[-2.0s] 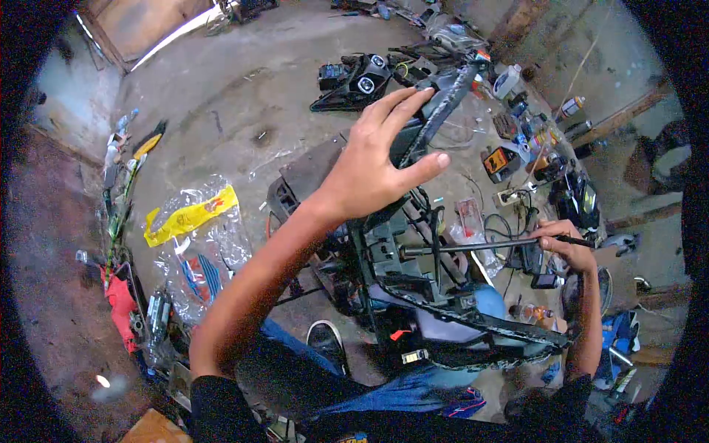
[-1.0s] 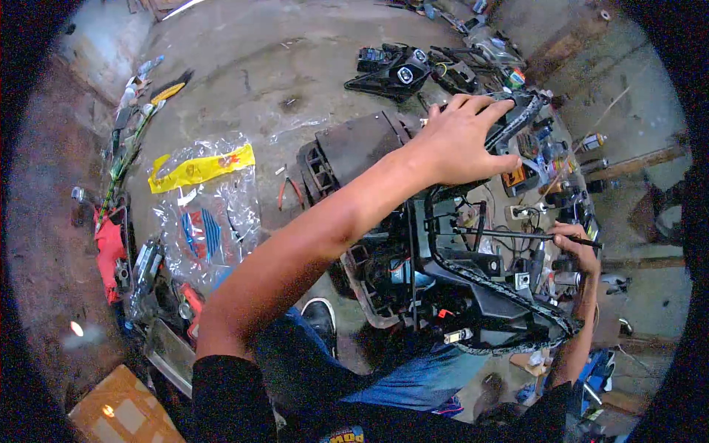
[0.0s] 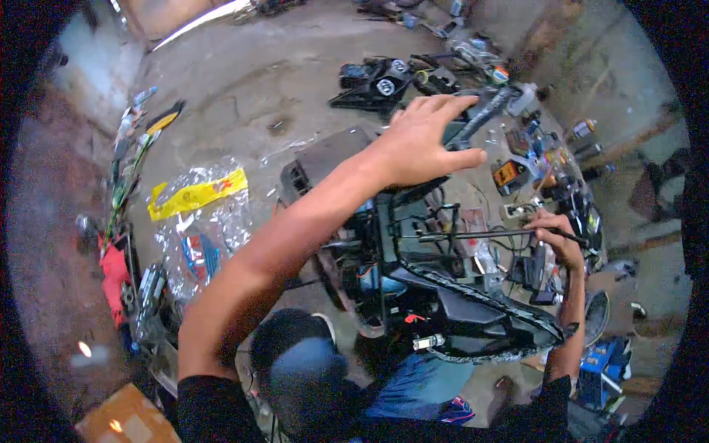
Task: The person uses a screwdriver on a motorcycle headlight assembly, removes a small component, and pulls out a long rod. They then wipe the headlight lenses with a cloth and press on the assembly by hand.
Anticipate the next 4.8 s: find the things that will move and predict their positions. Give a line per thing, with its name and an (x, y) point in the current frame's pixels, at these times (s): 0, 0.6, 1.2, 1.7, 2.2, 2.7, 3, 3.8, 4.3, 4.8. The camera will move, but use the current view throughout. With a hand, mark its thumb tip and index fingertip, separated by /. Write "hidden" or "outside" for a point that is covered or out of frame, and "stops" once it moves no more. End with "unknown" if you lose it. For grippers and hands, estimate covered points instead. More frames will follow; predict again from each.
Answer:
black motorcycle headlight assembly: (404, 238) (403, 228) (411, 216) (395, 235) (393, 249) (393, 231) (400, 219) (390, 236) (386, 247) (389, 248)
long T-handle socket driver: (487, 234) (480, 233) (488, 235) (483, 240) (483, 233) (471, 241) (479, 243) (467, 248) (488, 234) (487, 236)
left hand: (480, 163)/(469, 99) (477, 158)/(469, 94) (473, 157)/(468, 93) (476, 162)/(467, 97) (475, 164)/(466, 99) (465, 158)/(461, 91) (467, 162)/(466, 97) (471, 170)/(472, 104) stops
right hand: (537, 237)/(529, 230) (533, 231)/(538, 229) (542, 227)/(544, 225) (525, 238)/(528, 234) (518, 227)/(522, 227) (516, 244)/(520, 240) (526, 244)/(532, 235) (524, 240)/(528, 239) (560, 223)/(544, 216) (537, 217)/(521, 223)

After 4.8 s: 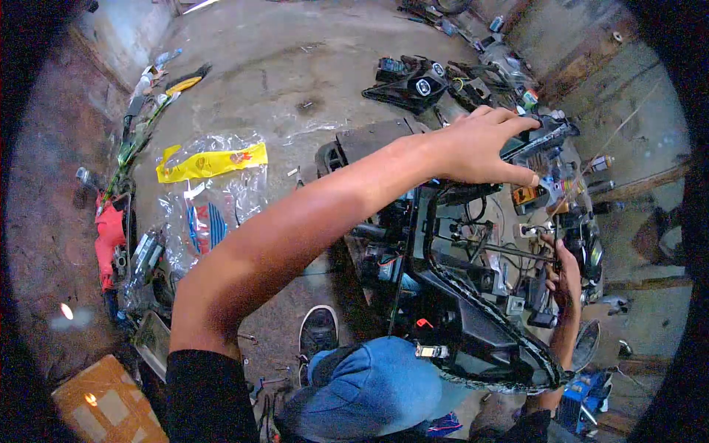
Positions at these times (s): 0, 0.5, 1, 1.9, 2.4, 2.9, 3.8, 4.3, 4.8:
right hand: (562, 240)/(545, 243) (557, 275)/(560, 244) (561, 262)/(554, 277) (551, 284)/(562, 246) (568, 247)/(553, 261) (558, 236)/(553, 235) (558, 265)/(553, 267) (562, 251)/(554, 271) (565, 270)/(562, 245)

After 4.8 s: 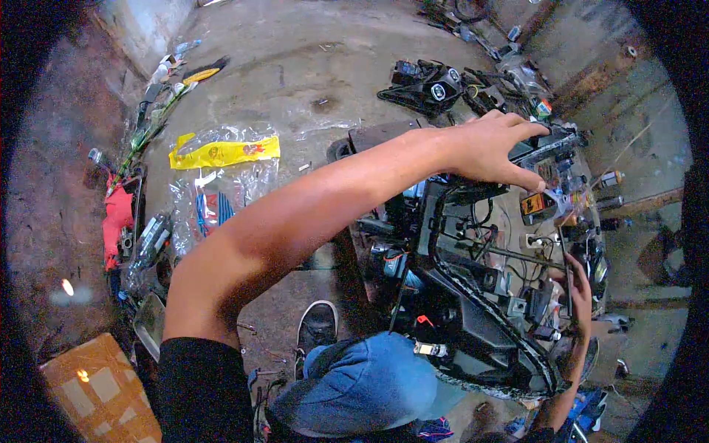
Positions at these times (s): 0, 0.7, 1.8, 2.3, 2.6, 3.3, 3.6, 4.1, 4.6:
long T-handle socket driver: (517, 256) (519, 258) (524, 255) (528, 256) (535, 254) (523, 256) stops
right hand: (568, 280)/(567, 255) (571, 267)/(563, 266) (566, 278)/(564, 255) (565, 275)/(564, 269) (573, 258)/(569, 269) (562, 286)/(563, 259) (556, 282)/(559, 255) (565, 258)/(555, 269) (567, 261)/(561, 249)

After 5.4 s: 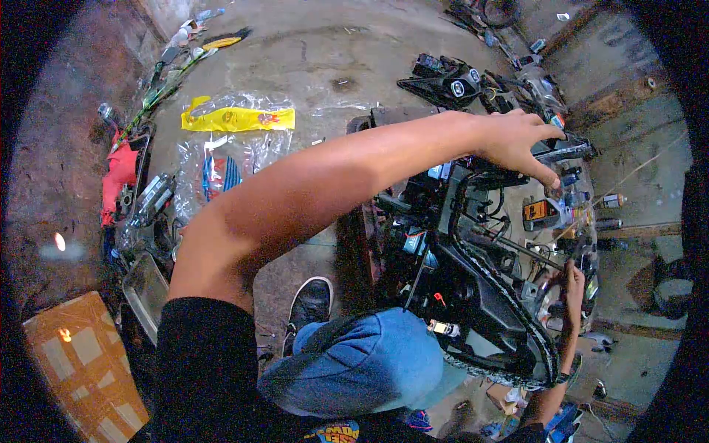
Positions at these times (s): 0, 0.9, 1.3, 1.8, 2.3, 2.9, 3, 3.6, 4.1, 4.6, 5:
right hand: (570, 261)/(559, 274) (562, 284)/(562, 259) (569, 257)/(557, 269) (560, 281)/(565, 252) (568, 268)/(556, 280) (561, 289)/(565, 261) (559, 291)/(565, 261) (560, 256)/(552, 275) (557, 287)/(562, 259) (567, 261)/(559, 278) (557, 254)/(551, 272)

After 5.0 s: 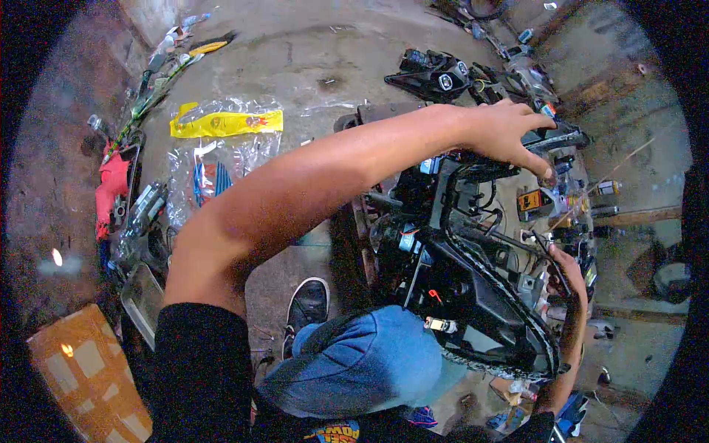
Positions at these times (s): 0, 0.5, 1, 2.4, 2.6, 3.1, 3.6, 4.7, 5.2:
black motorcycle headlight assembly: (446, 229) (443, 220) (439, 216) (407, 199) (403, 198) (407, 195) (420, 190) stops
long T-handle socket driver: (518, 245) (513, 240) (513, 239) (492, 230) (487, 241) (505, 252) stops
blue cloth: hidden hidden hidden (424, 322) (424, 322) (424, 322) (424, 322) (450, 346) (478, 372)
left hand: (544, 181)/(547, 122) (550, 139)/(528, 102) (540, 124)/(514, 118) (396, 84)/(388, 106) (377, 94)/(381, 107) (363, 96)/(371, 106) (330, 149)/(337, 152) (456, 329)/(458, 324) (491, 329)/(491, 329)
right hand: (553, 244)/(547, 263) (550, 246)/(546, 260) (553, 270)/(542, 274) (514, 240)/(508, 243) (506, 249)/(501, 254) (526, 262)/(510, 239) (539, 221)/(530, 204) (475, 355)/(475, 354) (508, 358)/(505, 357)

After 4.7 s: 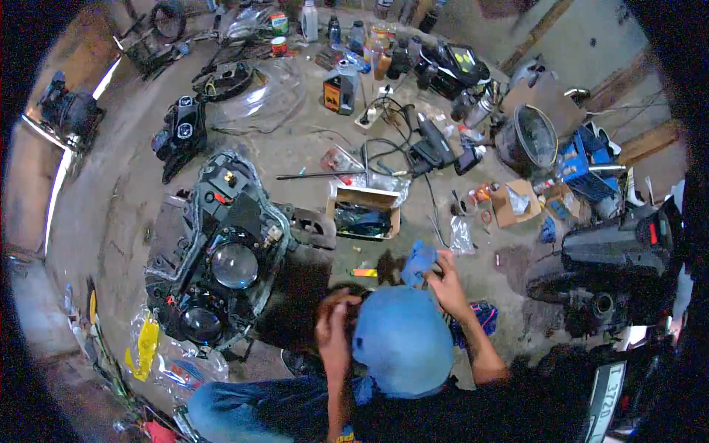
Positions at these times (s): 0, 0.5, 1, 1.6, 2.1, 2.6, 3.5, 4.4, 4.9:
blue cloth: (419, 264) (457, 260) (411, 261) (476, 139) (452, 217) (435, 261) (255, 243) (279, 240) (286, 233)
left hand: (345, 307)/(349, 295) (394, 250)/(399, 244) (380, 260)/(385, 266) (369, 269)/(374, 259) (387, 287)/(390, 274) (362, 287)/(372, 280) (149, 332)/(153, 319) (156, 328)/(160, 317) (158, 326)/(159, 314)
right hand: (425, 267)/(426, 262) (440, 250)/(442, 246) (424, 277)/(432, 274) (498, 157)/(492, 129) (420, 286)/(425, 281) (419, 291)/(414, 274) (233, 258)/(207, 230) (251, 268)/(223, 256) (252, 272)/(228, 265)

